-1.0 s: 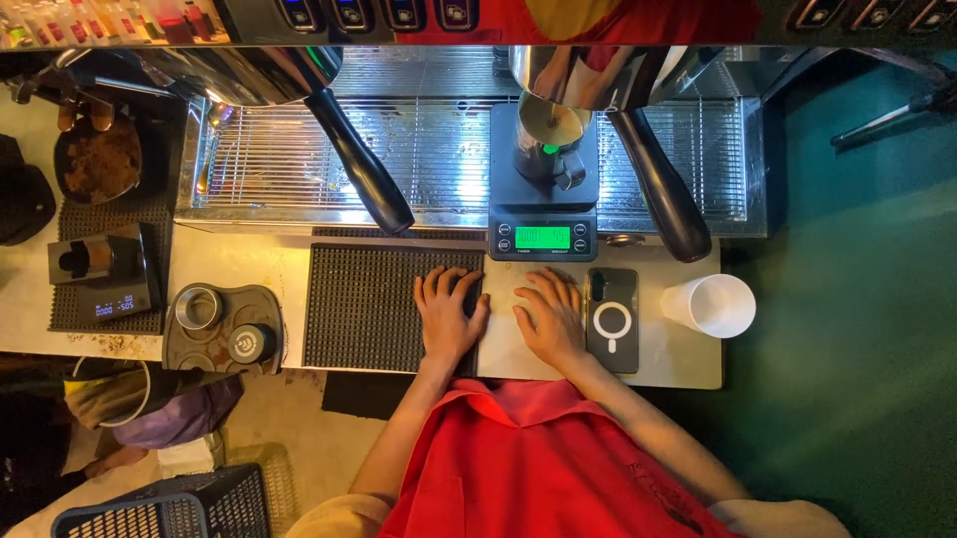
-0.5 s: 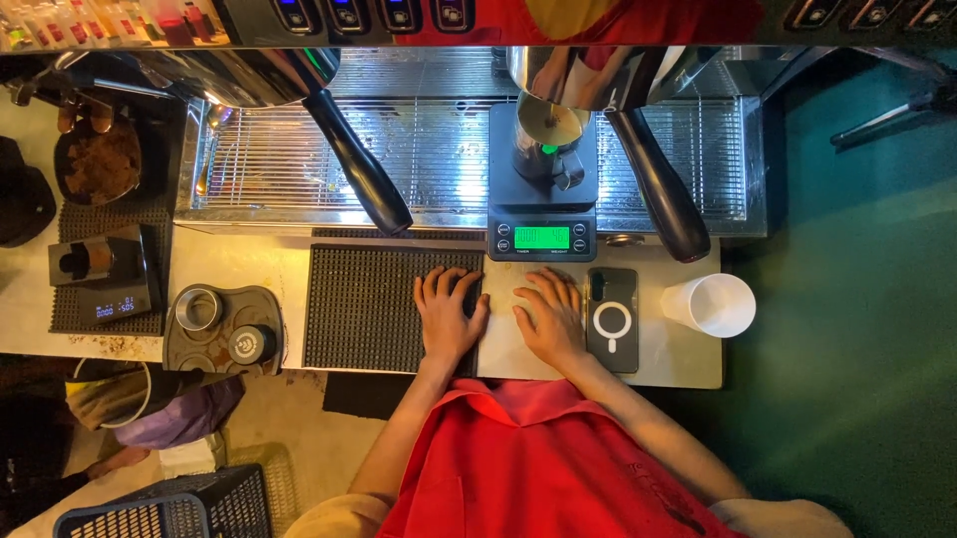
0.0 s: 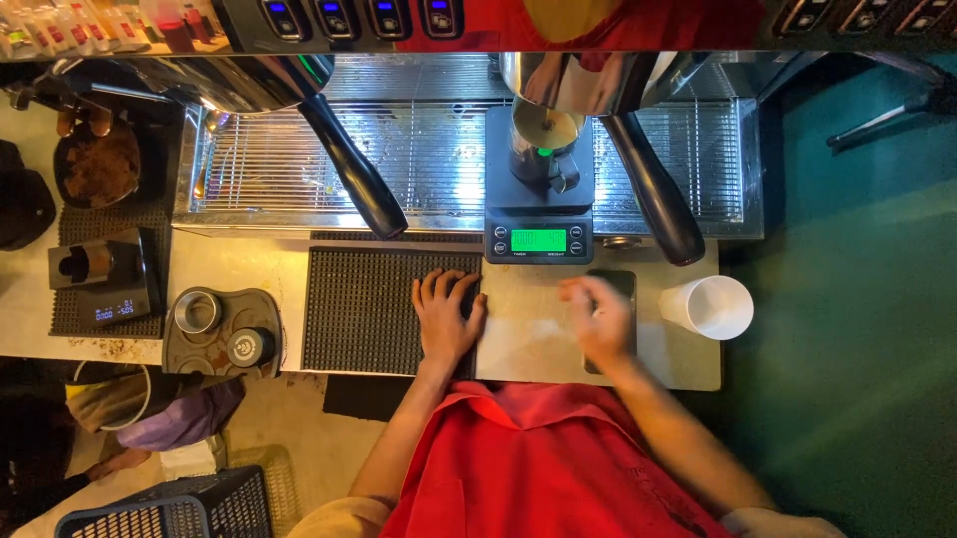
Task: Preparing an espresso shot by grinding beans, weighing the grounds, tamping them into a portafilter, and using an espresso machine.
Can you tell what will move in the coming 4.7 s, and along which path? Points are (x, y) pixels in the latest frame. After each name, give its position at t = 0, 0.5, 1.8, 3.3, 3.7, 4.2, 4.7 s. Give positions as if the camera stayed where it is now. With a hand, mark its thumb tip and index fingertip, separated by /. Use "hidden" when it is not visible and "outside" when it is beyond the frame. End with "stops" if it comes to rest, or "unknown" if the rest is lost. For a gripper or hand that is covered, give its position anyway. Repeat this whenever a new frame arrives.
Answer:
portafilter with black handle: (636, 154) (636, 154) (636, 154) (597, 169) (482, 122) (514, 284) (124, 403)
black scale with green display: (538, 197) (538, 197) (411, 198) (322, 203) stops
small metal espresso cup: (544, 145) (544, 145) (418, 125) (305, 143) stops
left hand: (483, 296)/(474, 277) (479, 297)/(474, 278) (375, 260)/(348, 215) (482, 307)/(485, 301) (498, 319)/(502, 314) (324, 394)/(326, 385) (56, 444)/(135, 423)
right hand: (577, 287)/(565, 293) (794, 142)/outside (450, 230)/(472, 194) (586, 164)/(580, 170) (465, 122)/(481, 110) (527, 321)/(500, 301) (157, 411)/(150, 407)

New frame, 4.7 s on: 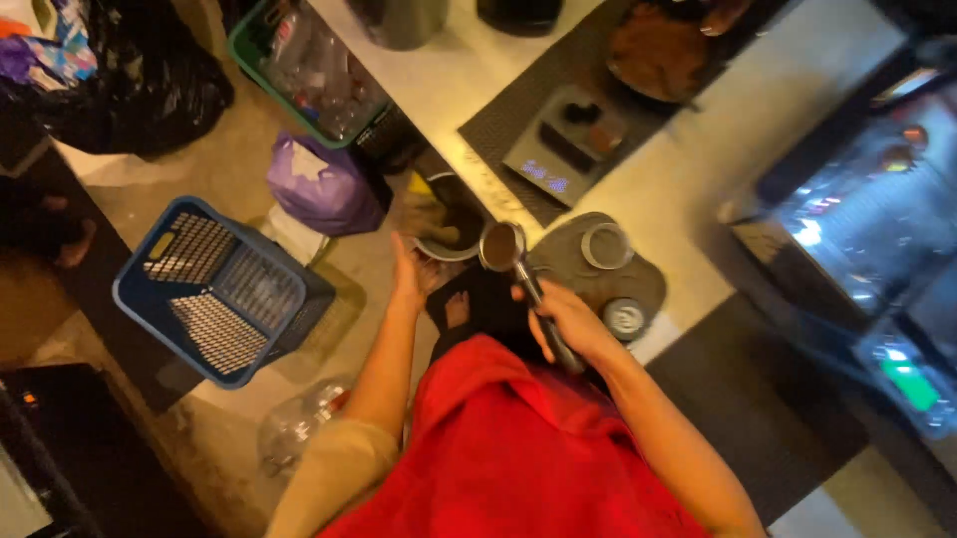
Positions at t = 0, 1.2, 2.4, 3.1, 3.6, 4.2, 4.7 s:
portafilter with black handle: (526, 279) (470, 253) (465, 242) (625, 346) (673, 317) (656, 196) (611, 135)
metal dosing ring: (606, 245) (606, 245) (606, 245) (608, 239) (663, 274) (646, 152) (593, 101)
brown and yellow cloth: (423, 206) (439, 184) (394, 199) (430, 204) stops
left hand: (395, 227)/(420, 245) (423, 203)/(426, 187) (357, 204)/(366, 209) (591, 250)/(629, 229) (674, 312)/(717, 244) outside (539, 125)/(591, 49)
right hand: (543, 310)/(523, 292) (453, 270)/(450, 241) (464, 263)/(469, 229) (624, 356)/(632, 340) (702, 339)/(702, 318) (673, 182)/(677, 177) (631, 111)/(642, 115)

